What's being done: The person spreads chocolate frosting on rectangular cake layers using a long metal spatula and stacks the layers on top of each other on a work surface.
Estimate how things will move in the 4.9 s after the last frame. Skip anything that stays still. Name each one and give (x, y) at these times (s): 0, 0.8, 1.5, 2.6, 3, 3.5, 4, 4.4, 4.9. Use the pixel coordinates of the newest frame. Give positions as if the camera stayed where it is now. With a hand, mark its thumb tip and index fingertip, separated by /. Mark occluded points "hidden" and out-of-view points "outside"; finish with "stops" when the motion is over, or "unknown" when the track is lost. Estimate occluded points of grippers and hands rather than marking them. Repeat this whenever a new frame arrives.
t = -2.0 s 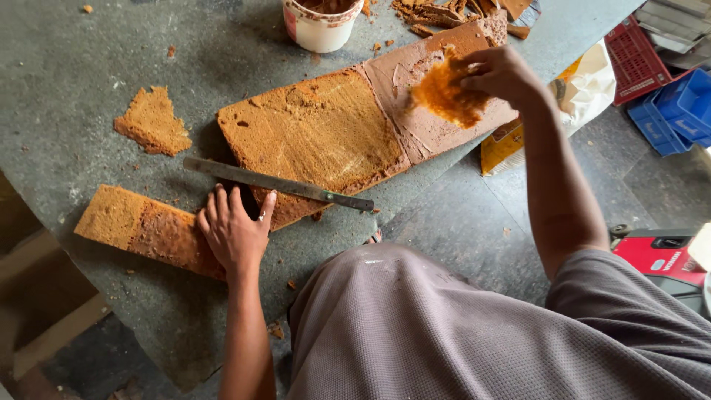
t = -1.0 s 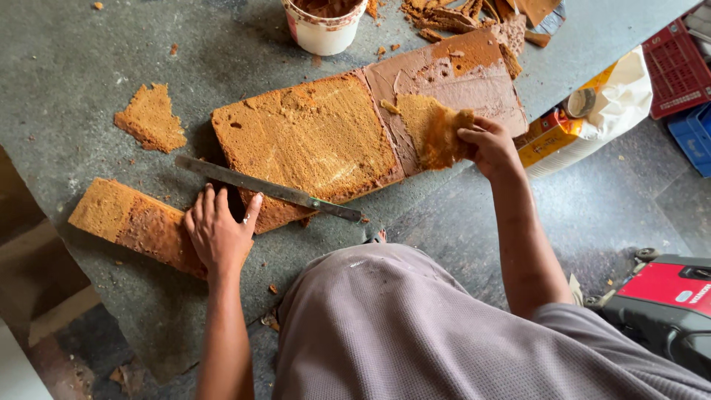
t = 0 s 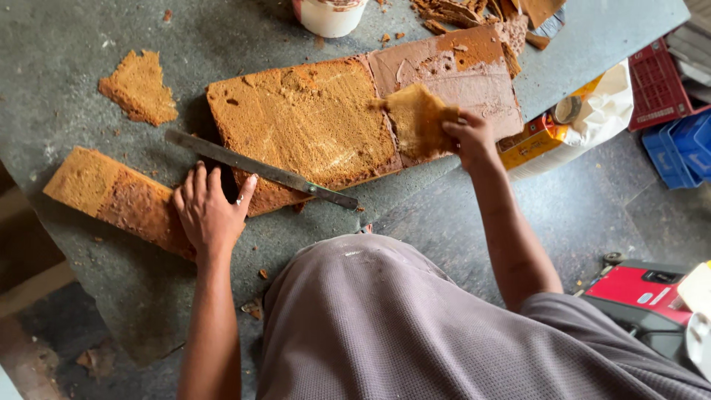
larger thin cake piece: (418, 120) (422, 128) (428, 134) (402, 115) (410, 124) stops
smaller thin cake piece: (139, 89) (139, 89) (139, 89) (139, 89) (139, 89) (139, 89) (157, 92) (166, 88) (365, 36)
left hand: (253, 181)/(213, 168) (252, 180)/(213, 169) (250, 183)/(211, 170) (259, 175)/(225, 169) (256, 175)/(218, 165) (132, 109)/(101, 111) (148, 85)/(97, 81) (161, 98)/(134, 105) (353, 52)/(347, 30)
right hand: (444, 123)/(442, 113) (454, 131)/(466, 107) (407, 117)/(399, 109) (406, 129)/(406, 102) (396, 123)/(391, 98) (404, 107)/(403, 78) (373, 116)/(372, 91) (407, 114)/(410, 96) (477, 149)/(477, 139)

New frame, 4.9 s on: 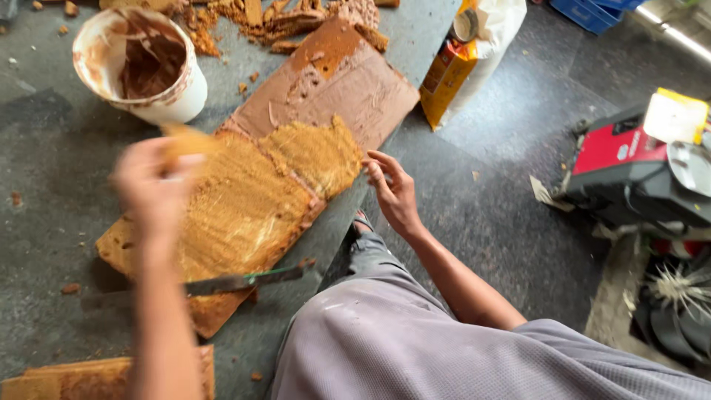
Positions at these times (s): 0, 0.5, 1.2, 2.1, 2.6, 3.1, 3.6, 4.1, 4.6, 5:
smaller thin cake piece: (189, 144) (399, 97) (391, 92) (401, 93) (395, 95) (392, 98) (387, 110) (383, 103) (392, 104) (392, 104)
left hand: (193, 158)/(173, 143) (402, 105)/(388, 95) (386, 97)/(370, 82) (394, 68)/(363, 72) (394, 102)/(380, 91) (382, 114)/(370, 106) (348, 133)/(336, 132) (340, 135)/(297, 128) (347, 154)/(294, 142) (276, 216)/(235, 218)
right hand: (371, 166)/(369, 152) (425, 97)/(417, 96) (419, 73)/(421, 81) (417, 71)/(406, 65) (412, 77)/(409, 66) (398, 93)/(394, 63) (385, 100)/(376, 71) (375, 88)/(371, 57) (342, 121)/(325, 87) (298, 185)/(275, 155)

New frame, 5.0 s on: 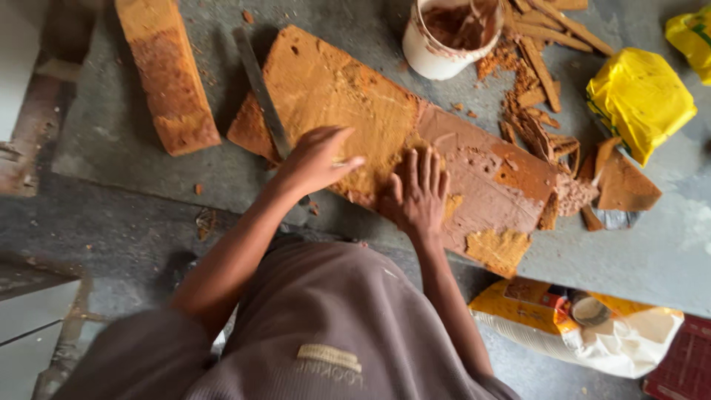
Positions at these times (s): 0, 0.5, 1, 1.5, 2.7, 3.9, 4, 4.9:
large layered cake slab: (394, 150) (394, 150) (389, 143) (379, 141) (397, 152) (352, 133) stops
long green-handled knife: (270, 117) (270, 117) (270, 117) (270, 117) (266, 108) (562, 201) (550, 196) (524, 153)
narrow rectangular cake strip: (167, 69) (167, 69) (167, 69) (167, 69) (167, 69) (167, 69) (167, 69) (145, 61)
left hand: (363, 159)/(351, 123) (255, 132)/(244, 128) (292, 146)/(272, 98) (283, 134)/(265, 89) (252, 128)/(227, 88) (313, 139)/(309, 100) (286, 101)/(268, 57) (154, 67)/(99, 46)
right hand: (394, 174)/(417, 145) (391, 170)/(419, 148) (277, 127)/(277, 84) (275, 65)/(283, 38) (269, 181)/(275, 127) (526, 242)/(527, 246) (523, 237)/(522, 239) (484, 189)/(486, 196)

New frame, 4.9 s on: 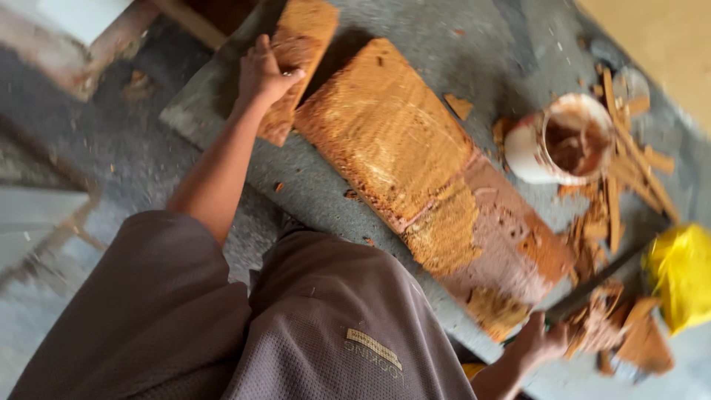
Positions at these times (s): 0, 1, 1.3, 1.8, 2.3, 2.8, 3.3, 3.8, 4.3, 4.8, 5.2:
long green-handled knife: (583, 291) (286, 135) (256, 211) (207, 349) outside outside (196, 396) (328, 267) (419, 215) (438, 194) (437, 183)
narrow rectangular cake strip: (291, 64) (284, 78) (284, 78) (284, 78) (284, 78) (284, 78) (284, 78) (284, 78) (284, 78) (283, 70) (287, 67)
left hand: (299, 74)/(264, 37) (146, 248)/(118, 235) (175, 356)/(147, 347) outside outside outside outside (222, 343)/(208, 318) (253, 162)/(237, 137) (281, 78)/(256, 53) (289, 66)/(271, 48)
right hand: (536, 308)/(535, 315) (297, 201)/(302, 178) (264, 261)/(267, 245) outside/(210, 377) outside outside outside (331, 320)/(338, 283) (401, 251)/(422, 230) (397, 216)/(424, 210) (398, 208)/(424, 200)

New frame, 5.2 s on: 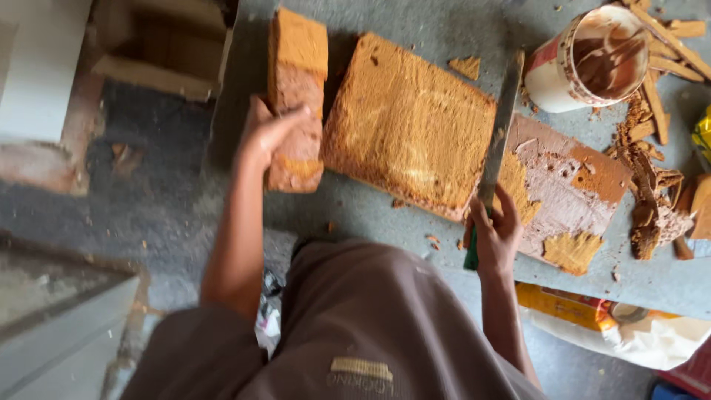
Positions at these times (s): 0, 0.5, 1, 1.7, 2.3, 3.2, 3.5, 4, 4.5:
large layered cake slab: (478, 153) (478, 153) (494, 164) (500, 128) (392, 284) stops
long green-handled knife: (495, 158) (504, 153) (647, 210) (619, 194) (497, 126) (186, 341) (207, 360) (231, 307) (223, 333)
narrow rectangular cake strip: (297, 102) (271, 142) stops
left hand: (308, 109)/(275, 92) (273, 156)/(221, 119) (384, 167)/(336, 160) (382, 120)/(333, 112) (318, 153)/(294, 144) outside outside outside outside
right hand: (474, 202)/(491, 181) (495, 204)/(504, 182) (623, 235)/(626, 233) (595, 233)/(597, 218) (487, 176)/(484, 185) (261, 333)/(262, 330) (275, 343)/(279, 338) (289, 308)/(293, 306) (301, 343)/(266, 313)

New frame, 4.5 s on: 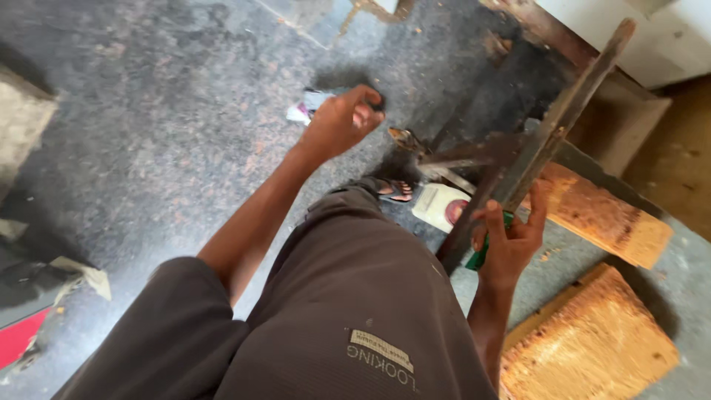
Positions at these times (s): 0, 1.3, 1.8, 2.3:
long green-handled knife: (550, 144) outside outside outside
right hand: (493, 204)/(532, 182) outside outside outside

